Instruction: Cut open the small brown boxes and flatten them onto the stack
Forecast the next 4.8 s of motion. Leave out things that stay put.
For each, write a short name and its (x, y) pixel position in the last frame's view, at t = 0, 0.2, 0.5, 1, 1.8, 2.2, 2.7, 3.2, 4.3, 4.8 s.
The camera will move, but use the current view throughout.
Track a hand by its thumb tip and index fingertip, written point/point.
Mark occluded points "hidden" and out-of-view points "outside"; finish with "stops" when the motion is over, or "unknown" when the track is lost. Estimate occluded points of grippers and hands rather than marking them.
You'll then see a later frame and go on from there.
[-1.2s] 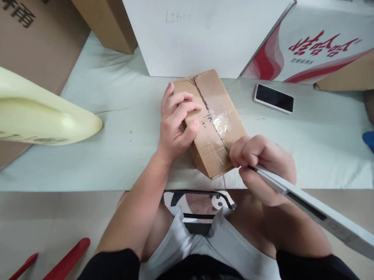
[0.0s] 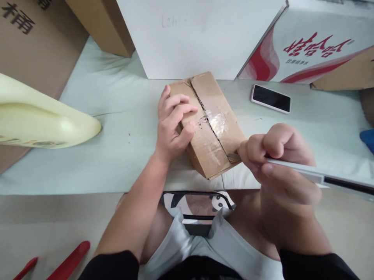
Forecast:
small brown cardboard box: (209, 124) (209, 124) (209, 124) (178, 117) (202, 109) (209, 110) (209, 110) (204, 110) (202, 115) (203, 114)
white utility knife: (313, 174) (318, 173) (323, 159) (255, 140) (259, 139) (267, 137) stops
left hand: (193, 123)/(195, 114) (193, 124)/(195, 114) (190, 123)/(193, 112) (131, 106)/(137, 94) (169, 116)/(168, 101) (182, 138)/(178, 101) (178, 127)/(177, 102) (168, 115)/(167, 103) (171, 116)/(170, 121) (172, 114)/(170, 120)
right hand: (258, 164)/(278, 165) (264, 164)/(283, 164) (319, 145)/(324, 149) (231, 141)/(230, 149) (238, 132)/(235, 113) (249, 127)/(245, 113) (248, 127)/(243, 117) (246, 128)/(241, 121) (246, 129)/(241, 125) (246, 129)/(241, 126)

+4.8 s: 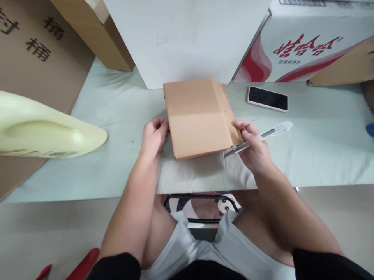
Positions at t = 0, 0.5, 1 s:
left hand: (171, 121)/(169, 126) (166, 121)/(164, 125) (167, 118)/(161, 125)

